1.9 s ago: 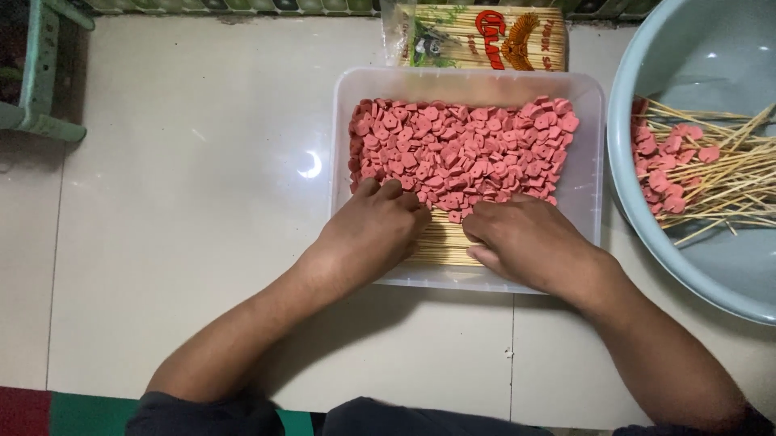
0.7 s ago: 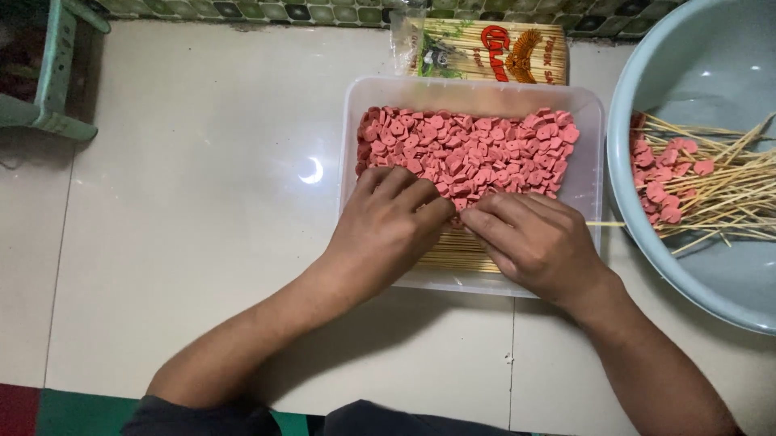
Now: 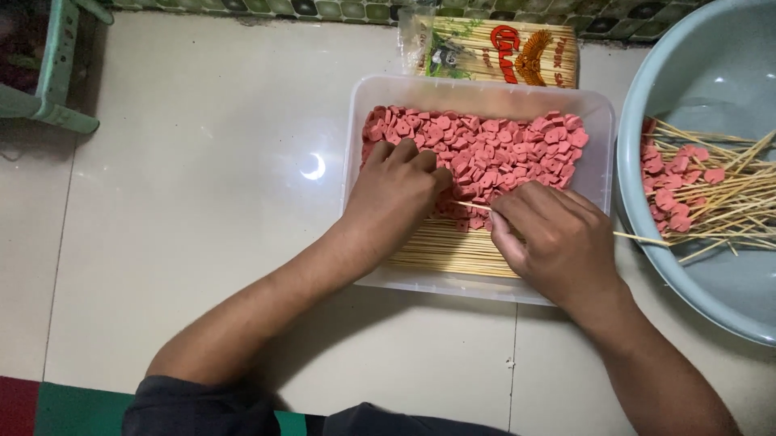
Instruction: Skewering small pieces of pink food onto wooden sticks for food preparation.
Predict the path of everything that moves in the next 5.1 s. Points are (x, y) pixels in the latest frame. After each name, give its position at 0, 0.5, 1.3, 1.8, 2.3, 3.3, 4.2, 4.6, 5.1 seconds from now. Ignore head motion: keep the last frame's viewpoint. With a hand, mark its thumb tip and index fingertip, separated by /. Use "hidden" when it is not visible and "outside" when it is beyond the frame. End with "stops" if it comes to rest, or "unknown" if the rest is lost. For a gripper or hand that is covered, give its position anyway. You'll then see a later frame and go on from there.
wooden skewer: (561, 223) (560, 221) (552, 216) (557, 214) (554, 215) (531, 200) (494, 154) stops
small pink food slice: hidden hidden (440, 194) (445, 185) (448, 196) (437, 196) hidden hidden (412, 151)
left hand: (433, 200)/(436, 185) (429, 195)/(439, 181) (433, 206)/(442, 189) (436, 197)/(438, 179) (442, 216)/(437, 191) (424, 203)/(426, 187) (390, 147)/(414, 122) (395, 144)/(418, 121) (420, 235)/(424, 220)
right hand: (500, 210)/(500, 212) (500, 206)/(499, 207) (505, 204)/(502, 203) (509, 199)/(508, 202) (499, 204)/(499, 206) (497, 198)/(500, 193) (506, 172)/(504, 159) (511, 167)/(508, 156) (497, 235)/(486, 221)

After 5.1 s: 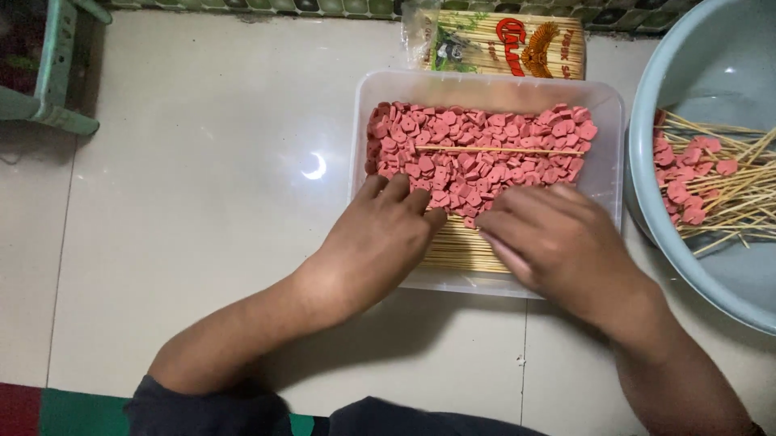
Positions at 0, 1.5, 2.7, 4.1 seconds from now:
pale wooden skewer: hidden hidden (551, 228) (558, 243)
left hand: (419, 233)/(422, 218) (412, 225)/(423, 218) (408, 198)/(399, 189) (424, 204)/(435, 181)
right hand: (497, 232)/(485, 218) (477, 236)/(487, 237) (507, 218)/(504, 210) (499, 226)/(486, 207)

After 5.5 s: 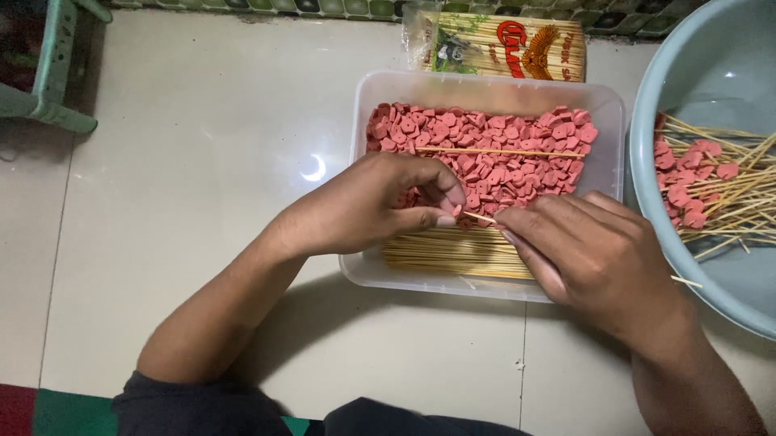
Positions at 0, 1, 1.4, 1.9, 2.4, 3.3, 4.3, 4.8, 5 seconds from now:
pale wooden skewer: (582, 248) (575, 243) (551, 219) (514, 154) (501, 150) (501, 141) stops
small pink food slice: (457, 211) (463, 214) (446, 201) hidden hidden (413, 132) stops
left hand: (436, 223)/(453, 213) (431, 217)/(442, 200) (428, 202)/(425, 195) (407, 153)/(403, 143) (401, 143)/(404, 135) (414, 233)/(423, 219) (397, 223)/(416, 221) (427, 210)/(430, 211) (418, 204)/(410, 200)
right hand: (521, 229)/(506, 213) (513, 227)/(500, 213) (495, 211)/(483, 191) (510, 156)/(500, 143) (501, 150)/(489, 146) (474, 229)/(465, 220) (473, 245)/(481, 249) (455, 235)/(468, 234) (467, 222)/(461, 210)

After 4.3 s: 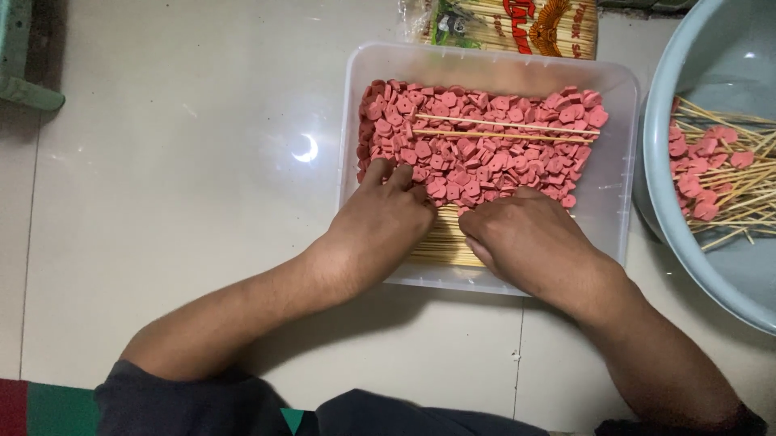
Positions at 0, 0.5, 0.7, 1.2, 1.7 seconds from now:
pale wooden skewer: hidden hidden (523, 219) (554, 230) (568, 229)
left hand: (397, 216)/(416, 213) (428, 202)/(431, 203) (419, 196)/(411, 192) (432, 210)/(424, 197) (395, 181)/(391, 170)
right hand: (474, 238)/(482, 242) (457, 228)/(470, 228) (470, 214)/(463, 202) (482, 227)/(462, 201) (487, 230)/(466, 207)

